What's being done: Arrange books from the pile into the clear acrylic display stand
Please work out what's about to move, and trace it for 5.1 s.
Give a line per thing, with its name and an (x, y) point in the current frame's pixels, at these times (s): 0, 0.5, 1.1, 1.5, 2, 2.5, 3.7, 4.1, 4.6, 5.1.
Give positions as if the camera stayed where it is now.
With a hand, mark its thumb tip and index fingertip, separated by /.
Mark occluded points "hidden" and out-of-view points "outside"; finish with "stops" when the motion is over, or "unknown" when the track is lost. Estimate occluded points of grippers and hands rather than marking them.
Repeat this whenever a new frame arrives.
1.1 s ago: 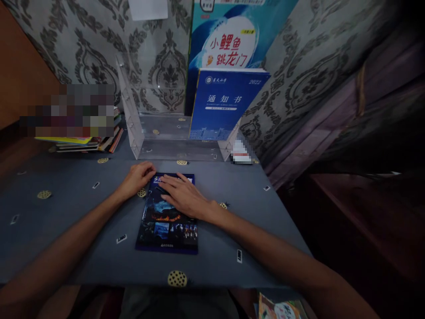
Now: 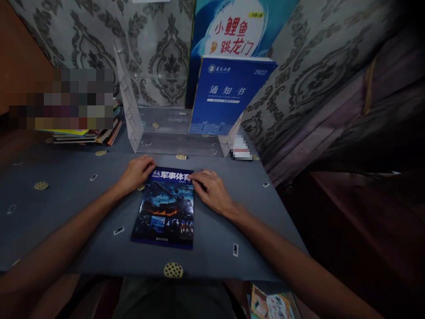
dark blue military sports book: (165, 204) (165, 204) (167, 202) (168, 201) (167, 199) (154, 195) (161, 196) (155, 202) (154, 198) (155, 195)
left hand: (155, 165)/(154, 169) (154, 166)/(154, 168) (177, 194)/(190, 190) (170, 237)/(193, 244) (177, 244)/(195, 241) (198, 200)/(198, 198) (156, 197)/(160, 189) (147, 188)/(150, 180) (135, 170)/(139, 164) (143, 166)/(151, 160)
right hand: (194, 180)/(185, 179) (189, 197)/(183, 185) (195, 183)/(186, 172) (192, 186)/(185, 177) (191, 183)/(184, 180) (164, 167)/(157, 170) (191, 195)/(190, 192) (184, 212)/(185, 213) (172, 184)/(165, 176) (177, 174)/(174, 168)

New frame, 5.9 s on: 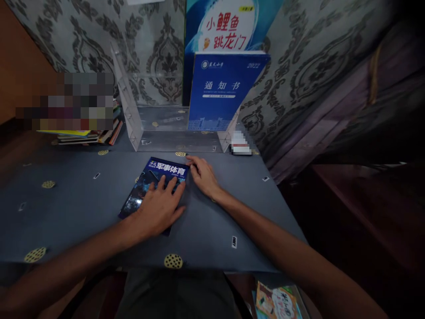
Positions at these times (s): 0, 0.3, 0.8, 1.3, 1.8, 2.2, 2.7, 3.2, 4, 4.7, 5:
dark blue military sports book: (157, 191) (160, 193) (157, 193) (159, 194) (159, 196) (147, 192) (123, 179) (120, 180) (158, 199) (144, 192) (144, 185)
left hand: (182, 206)/(184, 184) (161, 180)/(156, 168) (150, 168)/(149, 160) (152, 168)/(151, 159) (180, 191)/(175, 172) (163, 179)/(167, 165) (136, 160)/(138, 163) (127, 157)/(120, 172) (156, 187)/(156, 190) (155, 172)/(161, 169) (160, 189)/(181, 186)
right hand: (191, 166)/(183, 158) (182, 178)/(180, 166) (179, 184)/(180, 165) (176, 180)/(176, 184) (182, 181)/(176, 181) (180, 183)/(170, 175) (177, 184)/(168, 174) (175, 189)/(165, 177) (174, 186)/(168, 184) (181, 178)/(180, 175) (185, 179)/(184, 175)

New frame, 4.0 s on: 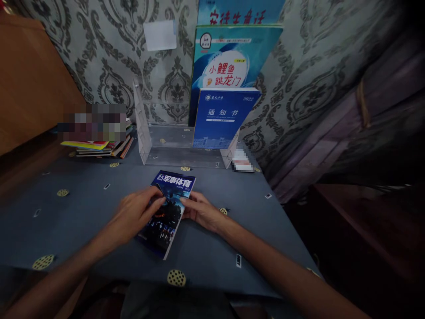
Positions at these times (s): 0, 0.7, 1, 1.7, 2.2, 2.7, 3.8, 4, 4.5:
dark blue military sports book: (165, 211) (151, 203) (151, 197) (162, 198) (166, 197) (165, 195) (167, 201) (166, 202) (174, 206)
left hand: (164, 198)/(163, 202) (162, 185)/(167, 183) (166, 202)/(186, 200) (155, 200)/(173, 198) (140, 223)/(161, 231) (140, 227)/(159, 232) (160, 187)/(169, 184) (165, 179)/(169, 173) (162, 178)/(165, 179)
right hand: (180, 199)/(174, 197) (186, 192)/(185, 189) (190, 193)/(188, 189) (193, 191)/(194, 185) (188, 203)/(183, 200) (164, 243)/(157, 229) (176, 184)/(175, 174) (179, 187)/(177, 176) (185, 183)/(177, 178)

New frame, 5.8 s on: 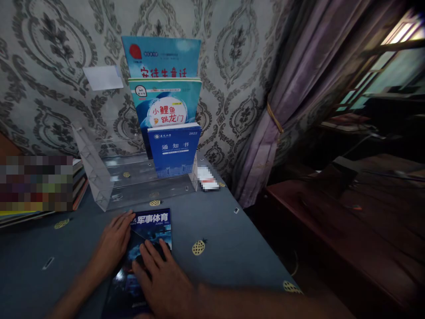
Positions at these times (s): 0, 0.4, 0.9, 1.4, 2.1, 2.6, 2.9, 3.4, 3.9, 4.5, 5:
dark blue military sports book: (143, 261) (142, 259) (140, 258) (143, 258) (142, 225) (149, 220) (157, 215) (159, 188) (170, 137) (174, 141) (175, 147)
left hand: (129, 226)/(136, 215) (128, 226)/(135, 216) (123, 220)/(126, 214) (129, 228)/(128, 220) (108, 218)/(118, 196) (122, 227)/(133, 210) (134, 214)/(145, 196) (137, 192)/(147, 174) (140, 151)/(144, 133) (147, 153)/(150, 136) (150, 155)/(152, 140)
right hand: (129, 318)/(131, 262) outside/(132, 262) outside/(131, 263) (140, 270)/(142, 235) (170, 218)/(161, 208) (177, 207)/(166, 206) (182, 204)/(175, 204) (184, 178)/(178, 182) (202, 137)/(192, 133) (199, 139)/(190, 134) (196, 146)/(190, 149)

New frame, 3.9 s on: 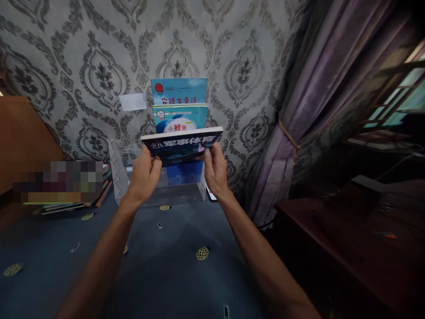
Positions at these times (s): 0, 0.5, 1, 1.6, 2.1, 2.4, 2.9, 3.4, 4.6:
dark blue military sports book: (181, 149) (184, 152) (185, 157) (185, 160) stops
left hand: (158, 158)/(161, 145) (162, 161)/(166, 147) (164, 163)/(167, 151) (164, 166)/(166, 163) (165, 169)/(163, 165) (166, 170)/(164, 166) (166, 169)/(166, 167) (164, 169)/(166, 168) (166, 170)/(162, 148)
right hand: (206, 150)/(199, 146) (205, 151)/(198, 147) (203, 157)/(199, 159) (202, 161)/(199, 162) (201, 162)/(199, 160) (201, 163)/(199, 165) (204, 164)/(198, 163) (205, 164)/(197, 164) (200, 161)/(200, 141)

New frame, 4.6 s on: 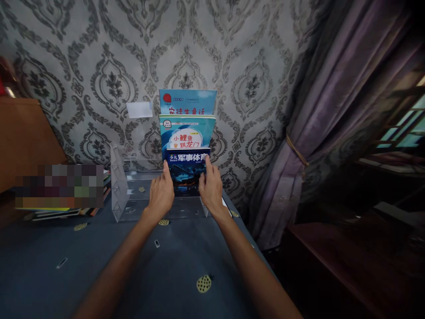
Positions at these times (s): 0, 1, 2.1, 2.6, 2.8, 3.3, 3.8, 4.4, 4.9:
left hand: (168, 181)/(165, 158) (168, 182)/(165, 158) (170, 179)/(166, 158) (169, 179)/(166, 158) (169, 179)/(166, 159) (168, 180)/(166, 160) (155, 171)/(164, 158) (160, 174)/(172, 164) unknown
right hand: (204, 174)/(206, 154) (203, 174)/(206, 155) (203, 174)/(206, 155) (204, 174)/(206, 155) (204, 173)/(205, 155) (196, 175)/(193, 161) (192, 177)/(188, 164) (192, 176)/(187, 171) (184, 184)/(178, 181)

